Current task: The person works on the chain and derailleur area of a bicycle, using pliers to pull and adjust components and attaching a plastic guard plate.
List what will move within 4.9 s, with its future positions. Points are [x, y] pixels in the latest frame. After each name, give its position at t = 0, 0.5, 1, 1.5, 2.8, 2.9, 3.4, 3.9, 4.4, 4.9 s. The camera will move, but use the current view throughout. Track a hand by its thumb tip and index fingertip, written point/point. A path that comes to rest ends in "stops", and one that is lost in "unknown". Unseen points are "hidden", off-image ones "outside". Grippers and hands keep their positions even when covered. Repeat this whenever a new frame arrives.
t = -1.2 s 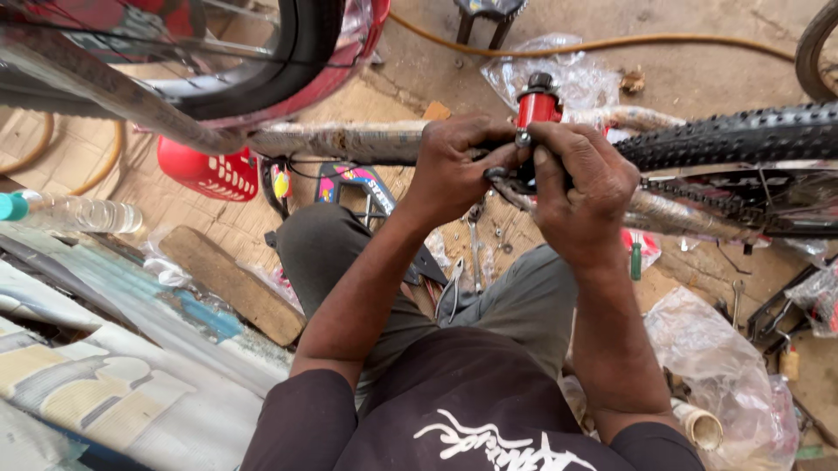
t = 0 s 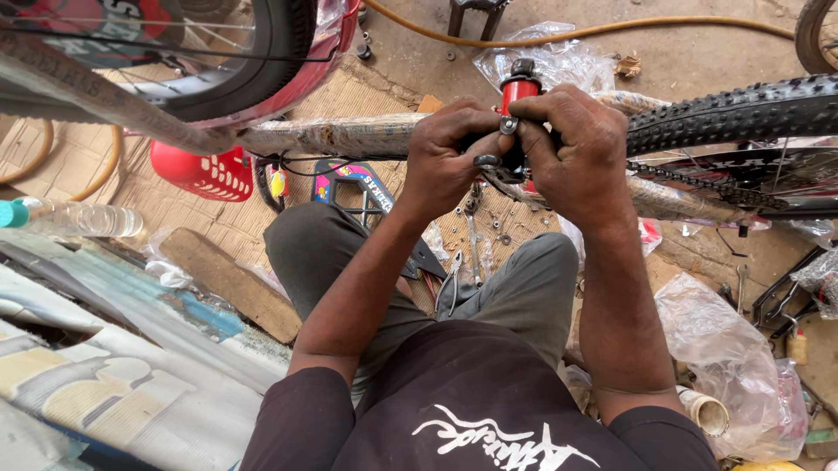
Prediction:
black and silver front derailleur: [504, 165] [505, 164] [504, 163] [503, 161] [523, 160] [516, 160] stops
left hand: [509, 139]/[509, 126] [511, 139]/[511, 126] [515, 138]/[512, 130] [517, 135]/[507, 128] [510, 117]/[503, 102] [506, 119]/[495, 101] [515, 118]/[509, 93] [509, 116]/[498, 101] [524, 110]/[498, 101] [514, 114]/[486, 100]

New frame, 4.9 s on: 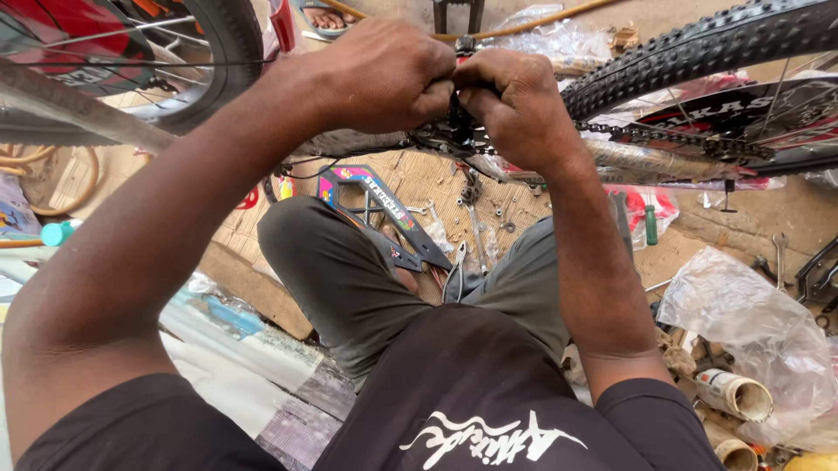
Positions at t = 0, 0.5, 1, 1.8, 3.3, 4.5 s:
black and silver front derailleur: [453, 133] [452, 130] [456, 133] [445, 133] [434, 138] hidden
left hand: [444, 93]/[420, 83] [453, 81]/[418, 85] [446, 89]/[419, 84] [436, 74]/[416, 75] [410, 143]/[420, 146] [276, 152]/[303, 147]
right hand: [466, 92]/[456, 79] [465, 90]/[457, 83] [468, 95]/[457, 78] [458, 128]/[451, 85] [454, 123]/[467, 104] [453, 288]/[451, 276]

